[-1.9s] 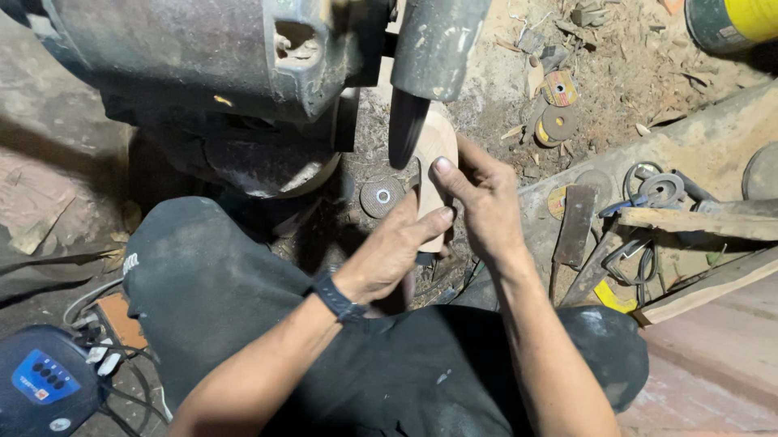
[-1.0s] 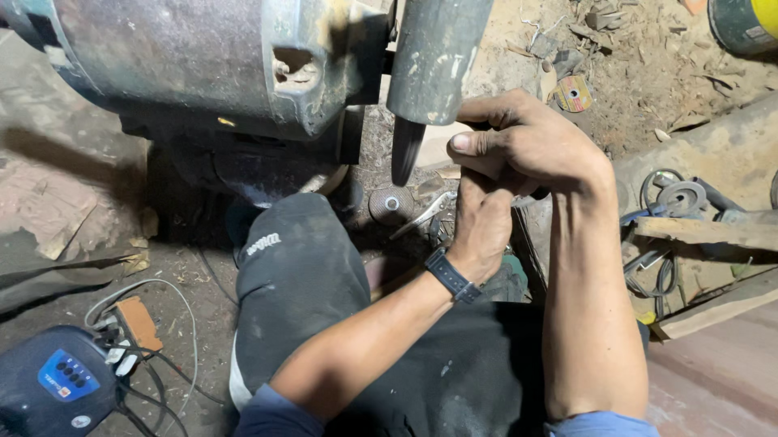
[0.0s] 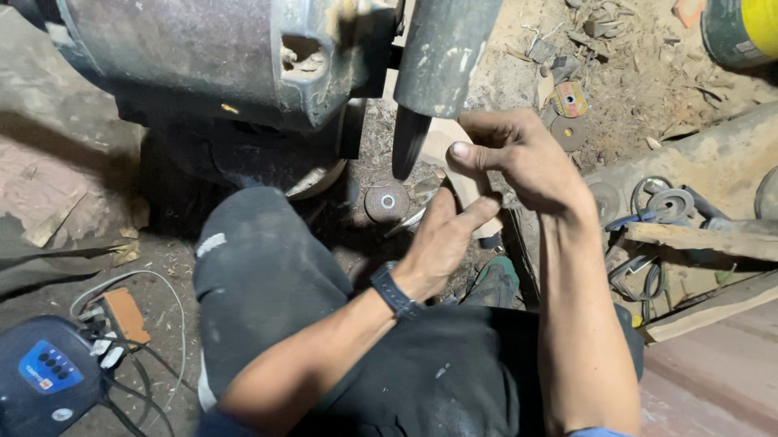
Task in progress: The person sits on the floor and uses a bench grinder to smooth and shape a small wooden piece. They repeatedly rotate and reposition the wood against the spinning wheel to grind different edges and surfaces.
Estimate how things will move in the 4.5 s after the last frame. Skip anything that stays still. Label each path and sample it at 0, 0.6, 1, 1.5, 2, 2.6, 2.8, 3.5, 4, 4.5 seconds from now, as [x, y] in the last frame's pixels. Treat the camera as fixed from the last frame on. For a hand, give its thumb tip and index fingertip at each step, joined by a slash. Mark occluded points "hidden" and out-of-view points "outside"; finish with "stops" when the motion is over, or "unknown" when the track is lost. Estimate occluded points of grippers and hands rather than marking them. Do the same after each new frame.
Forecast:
curved wooden handle with black ferrule: [464, 176] [432, 198] [417, 211] [400, 216] [369, 234] [413, 221] [434, 214] [446, 183] [436, 200] [413, 203]
left hand: [495, 202]/[493, 193] [428, 237]/[434, 213] [407, 249]/[396, 221] [362, 229]/[354, 199] [325, 208]/[339, 185] [342, 230]/[352, 221] [363, 236]/[377, 236] [396, 238]/[414, 219] [403, 255]/[385, 203] [370, 227]/[367, 211]
right hand: [456, 154]/[443, 125] [447, 179]/[449, 165] [443, 213]/[444, 169] [453, 221]/[451, 186] [398, 277]/[395, 243] [477, 215]/[457, 195] [463, 232]/[478, 177] [461, 194]/[452, 162] [449, 221]/[477, 141] [444, 226]/[453, 165]

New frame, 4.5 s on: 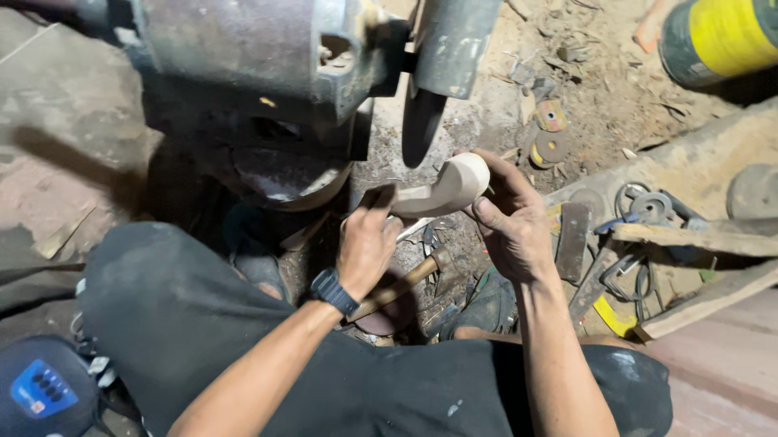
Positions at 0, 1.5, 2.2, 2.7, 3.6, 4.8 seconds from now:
left hand: [395, 222]/[391, 208] [389, 229]/[401, 197] [402, 206]/[404, 179] [401, 202]/[403, 175] [458, 245]/[454, 242] [439, 215]/[450, 232]
right hand: [478, 206]/[479, 155] [454, 187]/[454, 149] [455, 186]/[454, 148] [468, 191]/[462, 150] [458, 174]/[449, 144] [454, 146]/[453, 131]

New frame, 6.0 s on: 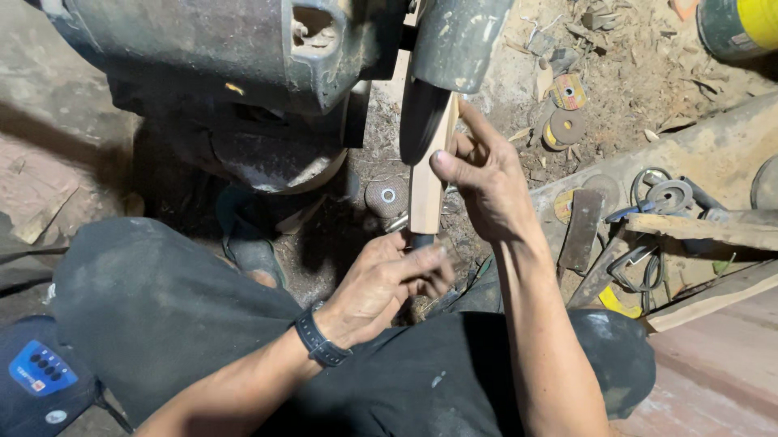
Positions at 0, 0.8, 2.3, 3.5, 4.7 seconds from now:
curved wooden handle with black ferrule: [429, 172] [441, 142] [435, 154] [474, 237] [470, 130]
left hand: [438, 248]/[444, 255] [441, 186]/[449, 190] [441, 227]/[440, 240] [425, 294]/[413, 262] [438, 201]/[451, 203]
right hand: [436, 165]/[444, 99] [457, 109]/[460, 75] [438, 142]/[455, 85] [494, 260]/[496, 170] [466, 163]/[458, 132]

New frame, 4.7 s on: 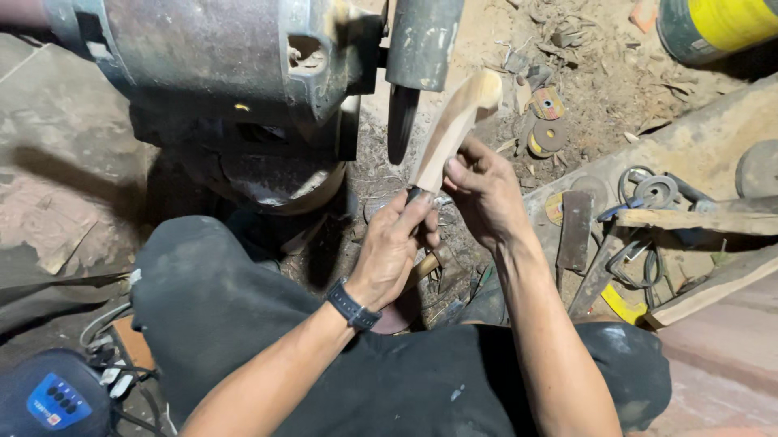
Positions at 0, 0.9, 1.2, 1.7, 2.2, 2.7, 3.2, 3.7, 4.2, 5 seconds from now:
curved wooden handle with black ferrule: [447, 131] [435, 106] [431, 112] [425, 131] [418, 158] [418, 174] [440, 192] [426, 166] [419, 178] [433, 190]
left hand: [424, 197]/[437, 199] [422, 157]/[431, 163] [422, 167]/[434, 171] [418, 193]/[428, 205] [420, 221]/[432, 236] [427, 239]/[441, 253] [443, 255]/[425, 232] [437, 211]/[417, 196] [436, 217]/[433, 214] [452, 217]/[455, 216]
right hand: [447, 161]/[439, 136] [434, 117]/[430, 97] [430, 126]/[429, 105] [426, 157]/[420, 131] [424, 185]/[415, 164] [430, 203]/[420, 179] [453, 192]/[465, 144] [446, 167]/[457, 119] [427, 163]/[427, 131] [430, 170]/[424, 133]

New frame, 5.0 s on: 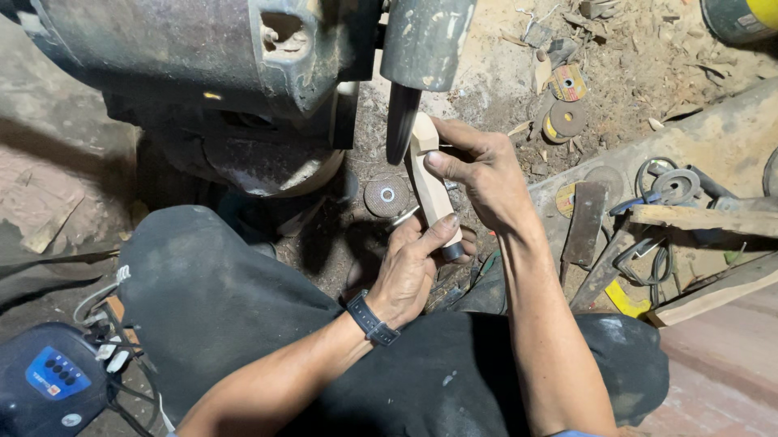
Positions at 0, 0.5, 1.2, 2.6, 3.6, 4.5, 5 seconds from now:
curved wooden handle with black ferrule: [432, 187] [437, 188] [434, 187] [432, 173] [425, 169] [427, 190] [420, 185]
left hand: [450, 219]/[455, 216] [448, 216]/[467, 225] [428, 201]/[458, 223] [435, 228]/[433, 207] [441, 214]/[439, 209] [438, 216]/[449, 229] [421, 198]/[433, 223]
right hand: [429, 165]/[425, 123] [434, 151]/[422, 122] [438, 147]/[429, 121] [461, 169]/[458, 127] [435, 162]/[432, 124] [437, 146]/[432, 127] [437, 137]/[437, 120]

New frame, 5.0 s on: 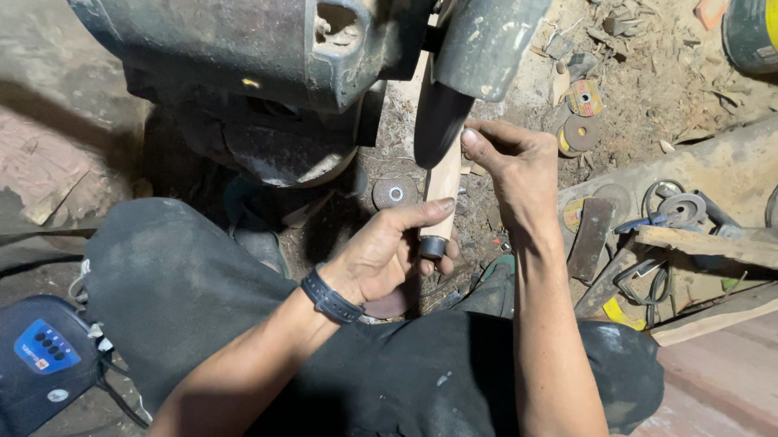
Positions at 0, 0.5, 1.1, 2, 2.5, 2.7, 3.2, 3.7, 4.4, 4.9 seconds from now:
curved wooden handle with black ferrule: [442, 187] [445, 178] [444, 190] [473, 173] [479, 149] [485, 132] [486, 117] [487, 113] [483, 115] [470, 128]
left hand: [444, 201]/[453, 227] [440, 238]/[418, 205] [396, 233]/[381, 199] [412, 216]/[419, 207] [416, 193]/[429, 197] [421, 186]/[436, 192] [417, 177]/[433, 178] [417, 174]/[436, 178] [413, 179]/[428, 185] [401, 188]/[416, 196]
right hand: [464, 139]/[464, 121] [518, 160]/[493, 153] [522, 188]/[511, 169] [490, 172]/[509, 127] [484, 163]/[514, 109] [490, 159]/[500, 117] [482, 142]/[497, 107] [479, 135]/[496, 104] [465, 139]/[489, 112] [449, 152]/[476, 124]

